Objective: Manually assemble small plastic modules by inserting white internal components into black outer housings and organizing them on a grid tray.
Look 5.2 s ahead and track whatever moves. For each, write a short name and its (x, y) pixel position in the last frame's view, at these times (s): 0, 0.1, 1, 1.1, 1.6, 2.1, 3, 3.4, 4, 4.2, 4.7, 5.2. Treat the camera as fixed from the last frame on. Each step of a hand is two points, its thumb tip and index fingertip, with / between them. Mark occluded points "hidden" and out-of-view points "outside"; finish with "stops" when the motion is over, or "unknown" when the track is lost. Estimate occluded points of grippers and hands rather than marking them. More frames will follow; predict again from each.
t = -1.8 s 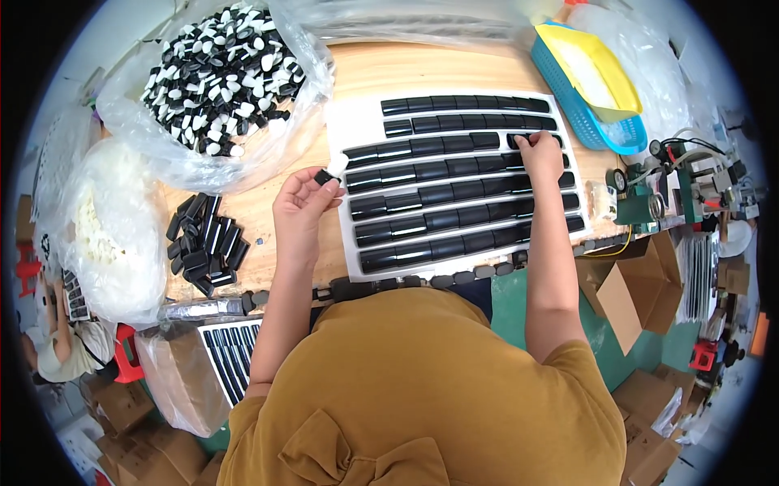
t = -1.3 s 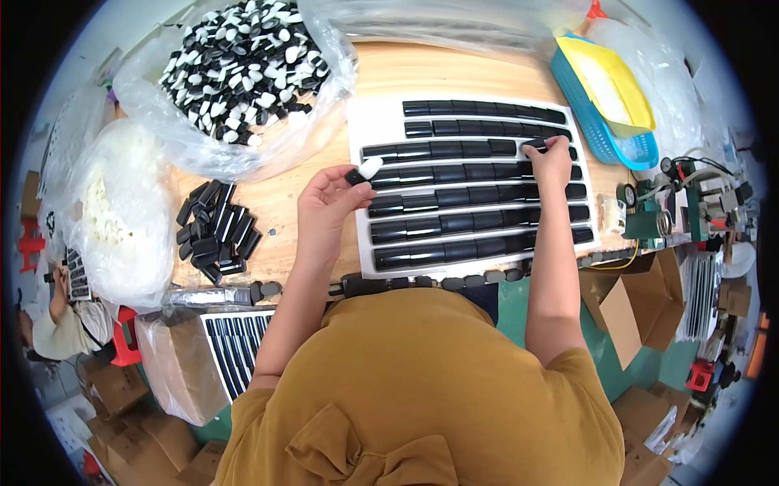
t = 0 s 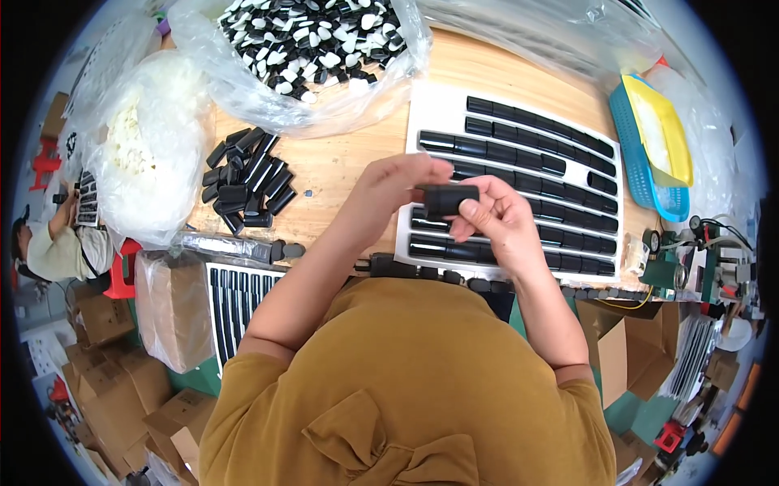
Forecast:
black plastic housing: (453, 199) (437, 209) (542, 157) (576, 161) (578, 173) stops
black plastic housing: (596, 181) (596, 181) (596, 181) (596, 181) (596, 181) (596, 181) (605, 179) (587, 165) (490, 186) (490, 187) (465, 205) (432, 224)
white-tipped black insert: hidden hidden hidden hidden (303, 94) (360, 106) (401, 151) (441, 164) (457, 184) (458, 187) hidden hidden
left hand: (416, 155)/(444, 168) (404, 140)/(451, 167) (312, 94)/(314, 87) (296, 97)/(298, 90) (304, 102)/(297, 92) (359, 112)/(354, 99) (393, 155)/(399, 142) (427, 170)/(433, 156) (454, 193)/(458, 175) (455, 196)/(461, 179) (422, 154)/(464, 175) (402, 149)/(476, 203)
right hand: (463, 202)/(455, 187) (452, 210)/(443, 197) (541, 167)/(545, 155) (578, 166)/(587, 164) (584, 174)/(591, 173) (603, 184)/(608, 194) (593, 174)/(607, 177) (578, 167)/(579, 162) (495, 189)/(491, 176) (492, 193)/(488, 180) (471, 211)/(466, 204) (437, 229)/(430, 227)

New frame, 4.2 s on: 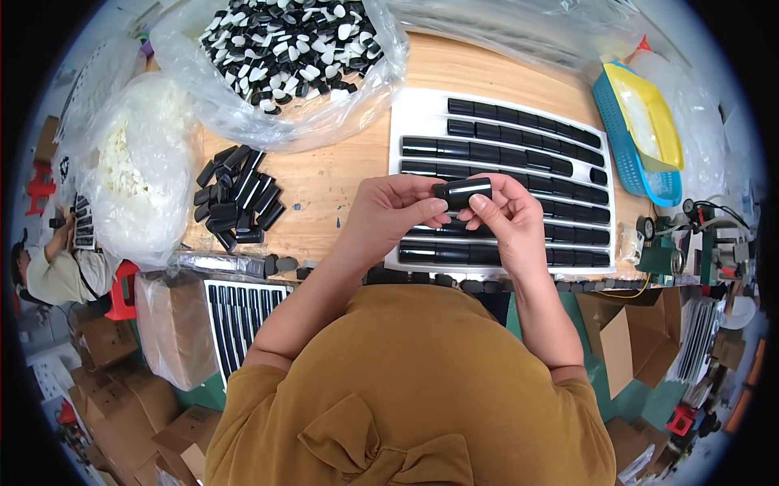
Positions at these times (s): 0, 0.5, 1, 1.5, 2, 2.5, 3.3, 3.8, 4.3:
black plastic housing: (469, 192) (447, 210) (417, 231) (546, 168) (587, 171) stops
black plastic housing: (598, 176) (598, 176) (598, 176) (598, 176) (598, 176) (598, 176) (612, 175) (480, 190) (460, 200)
white-tipped black insert: hidden hidden hidden hidden (289, 90) (353, 132) (394, 158) (445, 191) (433, 200)
left hand: (439, 201)/(443, 184) (403, 162)/(447, 180) (382, 159)/(459, 207) (315, 96)/(319, 82) (300, 94)/(294, 82) (338, 128)/(338, 127) (388, 165)/(391, 150) (436, 202)/(440, 180) (435, 213)/(438, 192)
right hand: (475, 195)/(471, 183) (456, 215)/(450, 209) (422, 236)/(415, 235) (553, 172)/(560, 163) (588, 173)/(600, 178) (603, 177)/(609, 178) (603, 169)/(616, 172) (484, 191)/(482, 179) (466, 208)/(464, 189)

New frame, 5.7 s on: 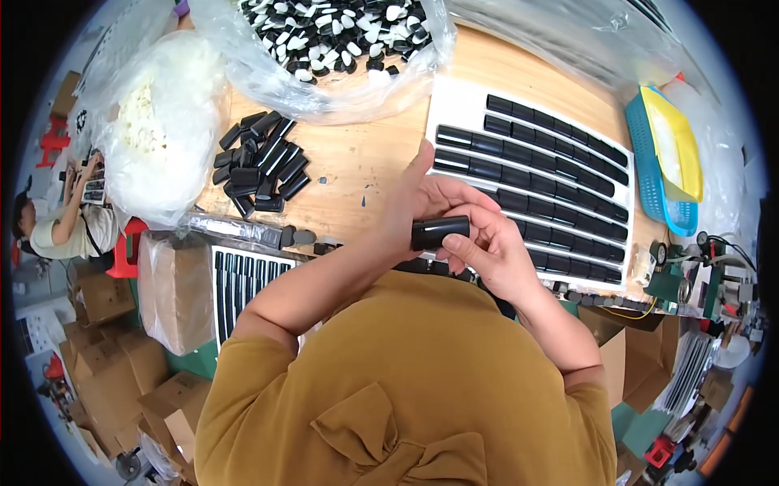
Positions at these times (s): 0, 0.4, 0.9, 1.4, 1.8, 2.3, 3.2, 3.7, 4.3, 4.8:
black plastic housing: (441, 232) (439, 225) (614, 183) (624, 192) stops
black plastic housing: (498, 124) (498, 124) (498, 124) (498, 124) (498, 124) (498, 124) (489, 158) (475, 175) (469, 183) (421, 215)
white-tipped black insert: hidden hidden hidden (347, 70) (322, 92) (407, 129) (443, 152) (446, 171) (442, 181) hidden
left hand: (422, 142)/(492, 211) (419, 140)/(482, 202) (378, 73)/(389, 64) (343, 77)/(351, 63) (322, 94)/(310, 82) (405, 137)/(397, 123) (425, 162)/(427, 141) (443, 183)/(448, 159) (440, 191)/(450, 169) (396, 128)/(475, 183)
right hand: (446, 238)/(441, 233) (446, 232)/(441, 221) (612, 190)/(621, 191) (628, 192)/(634, 198) (623, 195)/(628, 200) (522, 129)/(528, 124) (489, 168)/(489, 150) (477, 185)/(474, 169) (469, 197)/(466, 179) (430, 221)/(424, 216)

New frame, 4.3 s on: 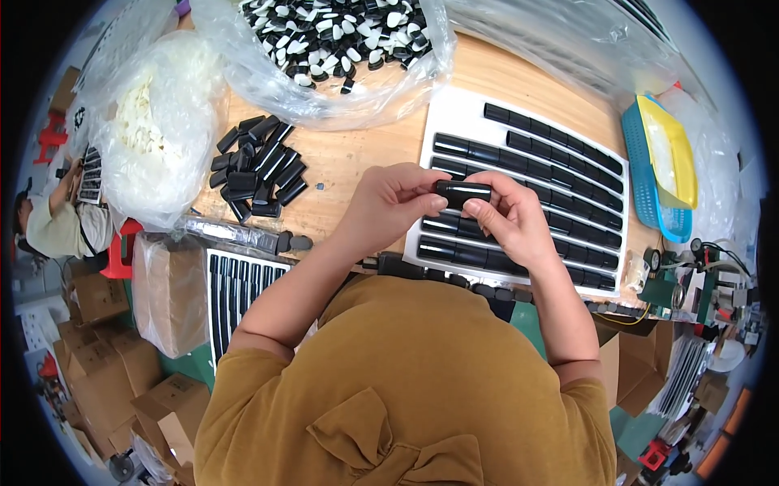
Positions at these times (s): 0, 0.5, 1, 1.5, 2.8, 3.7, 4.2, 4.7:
black plastic housing: (467, 194) (422, 226) (430, 193) (487, 122) (455, 123) stops
black plastic housing: (519, 141) (519, 141) (519, 141) hidden (524, 144) (471, 184) (456, 199) (427, 231)
white-tipped black insert: hidden hidden hidden (353, 85) (419, 154) (442, 181) hidden hidden
left hand: (438, 201)/(448, 178) (396, 137)/(473, 194) (418, 126)/(437, 150) (354, 93)/(340, 93) (410, 159)/(410, 148) (440, 193)/(447, 171) (429, 170)/(447, 174) (407, 142)/(469, 202)
right hand: (467, 206)/(464, 189) (428, 231)/(422, 225) (430, 203)/(426, 188) (489, 127)/(507, 124) (521, 153)/(526, 140) (472, 193)/(469, 177) (463, 203)/(457, 192) (429, 241)/(425, 231)

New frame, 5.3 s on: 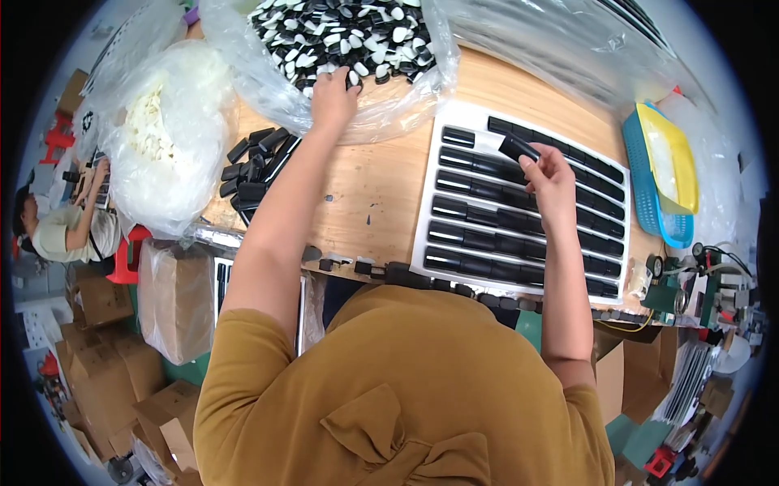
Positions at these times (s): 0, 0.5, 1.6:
black plastic housing: (519, 151) (491, 143) (493, 145)
white-tipped black insert: hidden (359, 83) (425, 173)
left hand: (354, 89)/(348, 74) (362, 87)/(361, 84) (413, 165)/(427, 163)
right hand: (519, 158)/(524, 149) (496, 146)/(508, 144) (545, 171)/(552, 155)

